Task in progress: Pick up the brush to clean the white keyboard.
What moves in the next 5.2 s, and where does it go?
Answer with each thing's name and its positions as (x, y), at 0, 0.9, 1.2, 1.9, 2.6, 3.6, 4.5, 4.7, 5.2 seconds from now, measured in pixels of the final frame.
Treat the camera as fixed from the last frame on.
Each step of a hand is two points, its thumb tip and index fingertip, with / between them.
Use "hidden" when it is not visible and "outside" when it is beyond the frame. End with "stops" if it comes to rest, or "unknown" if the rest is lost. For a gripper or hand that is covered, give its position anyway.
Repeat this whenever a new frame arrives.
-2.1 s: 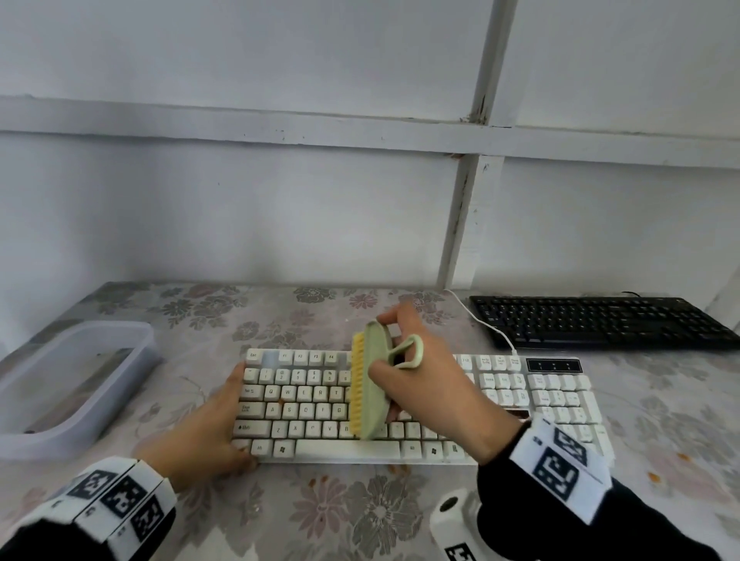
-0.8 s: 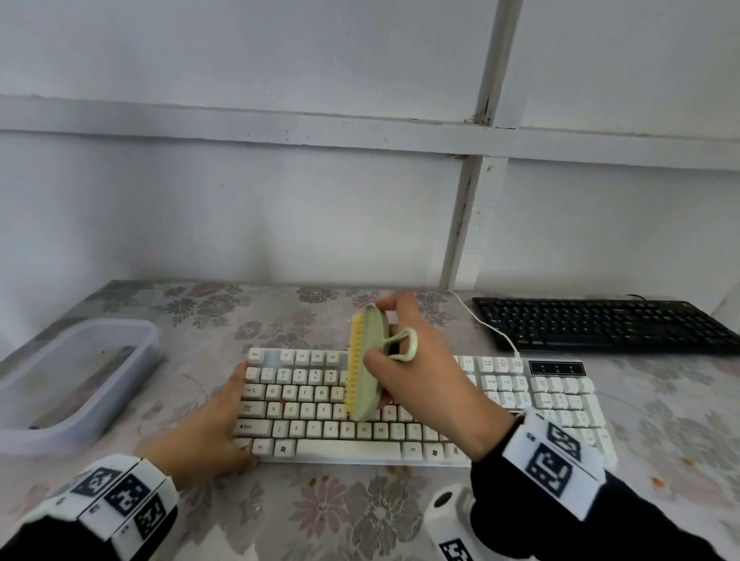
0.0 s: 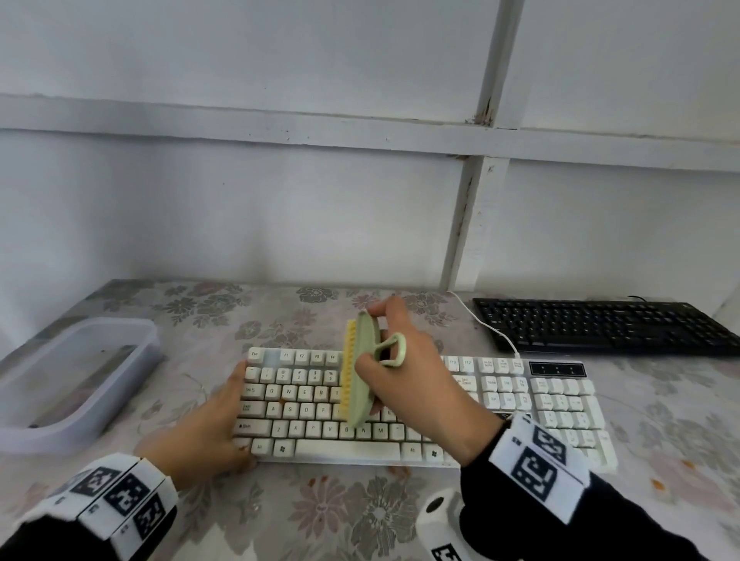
pale green brush with yellow bristles: (360, 369) (349, 405) (346, 371) (330, 382) (333, 459) (317, 352) (313, 348) (305, 392) (310, 376)
right hand: (363, 357)/(360, 321) (348, 385)/(342, 350) (348, 354)/(342, 314) (334, 357)/(334, 321) (330, 422)/(324, 385) (322, 336)/(323, 299) (318, 331)/(321, 299) (304, 374)/(304, 341) (315, 354)/(313, 317)

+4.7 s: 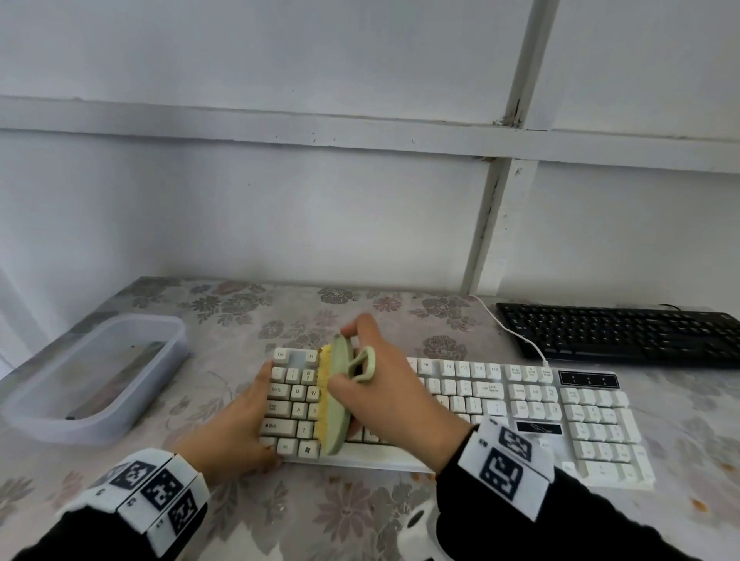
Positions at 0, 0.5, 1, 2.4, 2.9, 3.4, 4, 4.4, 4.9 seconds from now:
pale green brush with yellow bristles: (334, 394) (340, 379) (322, 458) (298, 381) (310, 398) (292, 429) (332, 342) (301, 327) (307, 361)
right hand: (333, 376)/(333, 344) (345, 357)/(343, 320) (318, 424)/(311, 388) (296, 359)/(299, 326) (309, 369)/(308, 333) (288, 417)/(287, 380) (325, 323)/(335, 282) (306, 317)/(329, 336) (314, 347)/(321, 359)

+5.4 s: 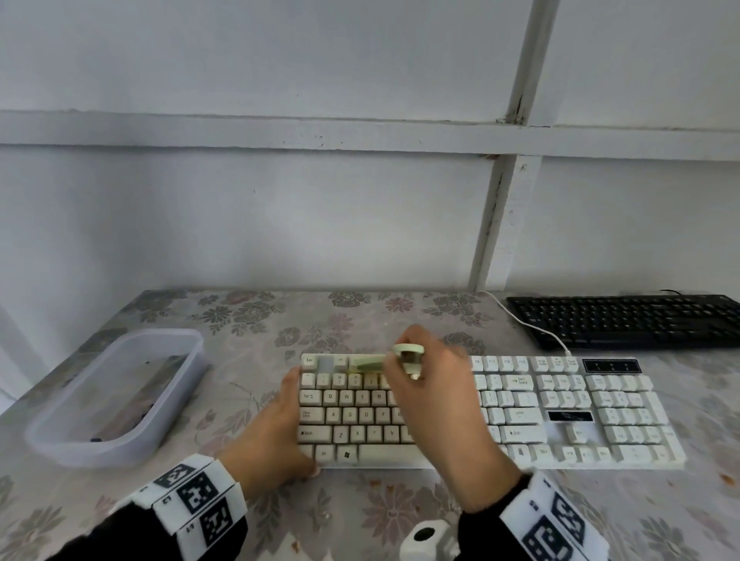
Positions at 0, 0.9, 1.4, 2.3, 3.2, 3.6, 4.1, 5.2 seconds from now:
pale green brush with yellow bristles: (380, 362) (347, 369) (469, 356) (581, 365) (656, 362) (575, 356) (318, 385) (389, 386)
left hand: (325, 460)/(319, 359) (331, 459)/(324, 359) (323, 462)/(321, 360) (321, 463)/(329, 366) (321, 462)/(327, 360) (321, 463)/(326, 364) (330, 454)/(328, 375) (332, 453)/(320, 356)
right hand: (386, 351)/(392, 362) (356, 360)/(359, 371) (482, 344)/(490, 354) (592, 351)/(596, 357) (680, 347)/(688, 353) (567, 346)/(574, 346) (325, 371)/(328, 367) (389, 380)/(394, 385)

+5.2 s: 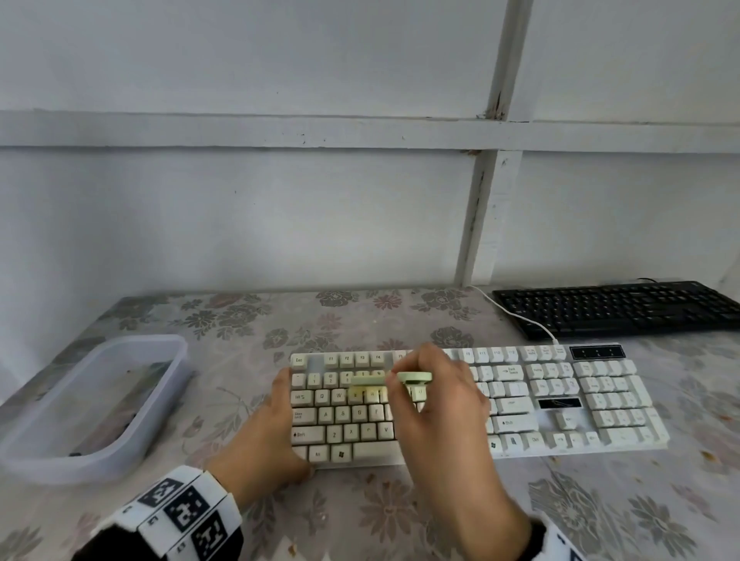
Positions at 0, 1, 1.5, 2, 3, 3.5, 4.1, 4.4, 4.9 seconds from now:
pale green brush with yellow bristles: (382, 382) (443, 382) (487, 372) (521, 376) (627, 373) (634, 369) (670, 368) (668, 374) (719, 372)
left hand: (326, 454)/(310, 356) (333, 463)/(315, 356) (318, 462)/(315, 361) (318, 461)/(319, 362) (324, 462)/(326, 364) (321, 465)/(319, 362) (344, 457)/(329, 361) (353, 458)/(335, 355) (358, 472)/(329, 354)
right hand: (381, 376)/(387, 380) (443, 382)/(449, 386) (500, 369)/(507, 376) (536, 370)/(547, 374) (645, 365)/(656, 369) (648, 367)/(657, 366) (701, 354)/(691, 360) (685, 370)/(697, 371) (717, 357)/(734, 361)

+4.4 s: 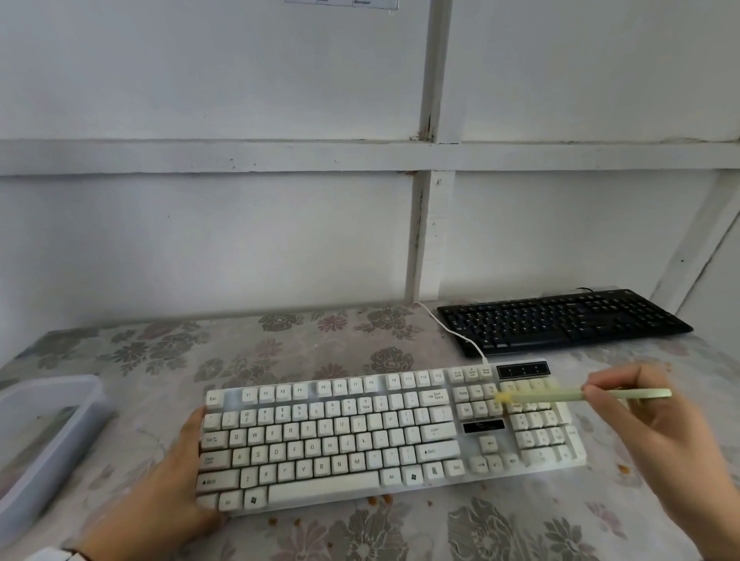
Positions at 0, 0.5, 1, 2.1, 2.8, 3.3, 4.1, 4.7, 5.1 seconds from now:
pale green brush with yellow bristles: (570, 396) (610, 394) (196, 468) (288, 448) (358, 442) (395, 435) (435, 438) (534, 418) (559, 414)
left hand: (253, 507)/(236, 397) (258, 522)/(230, 396) (239, 487)/(233, 410) (250, 493)/(226, 397) (240, 502)/(230, 401) (242, 505)/(232, 397) (258, 526)/(229, 399) unknown
right hand: (585, 391)/(592, 393) (610, 378)/(620, 383) (197, 476)/(205, 443) (294, 458)/(295, 439) (364, 455)/(365, 433) (400, 448)/(409, 441) (449, 444)/(459, 445) (551, 419)/(560, 422) (574, 413)/(584, 416)

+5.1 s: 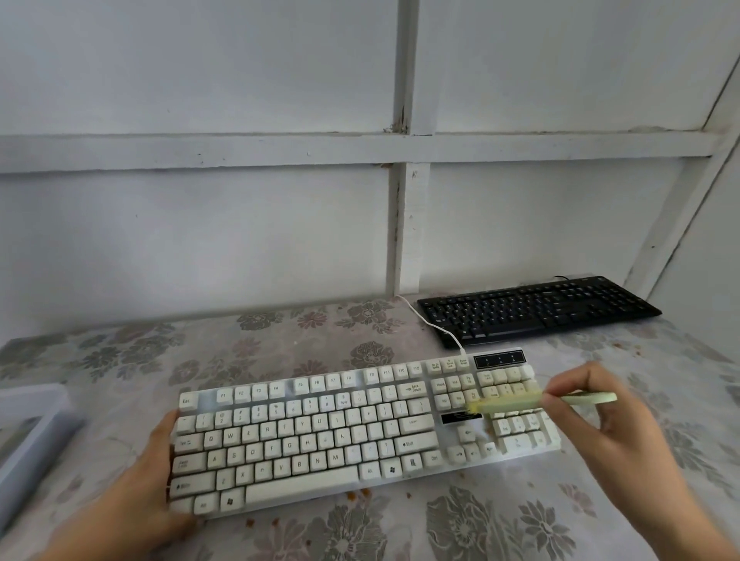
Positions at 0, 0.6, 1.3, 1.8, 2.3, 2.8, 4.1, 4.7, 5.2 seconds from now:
pale green brush with yellow bristles: (530, 401) (585, 393) (542, 407) (392, 424) (160, 498) (212, 480) (310, 469) (396, 445) (435, 437)
right hand: (544, 400)/(553, 403) (591, 383)/(603, 385) (556, 405)/(561, 403) (388, 432)/(386, 421) (166, 511)/(180, 482) (217, 496)/(219, 476) (320, 484)/(325, 472) (407, 450)/(411, 447) (441, 441)/(446, 442)

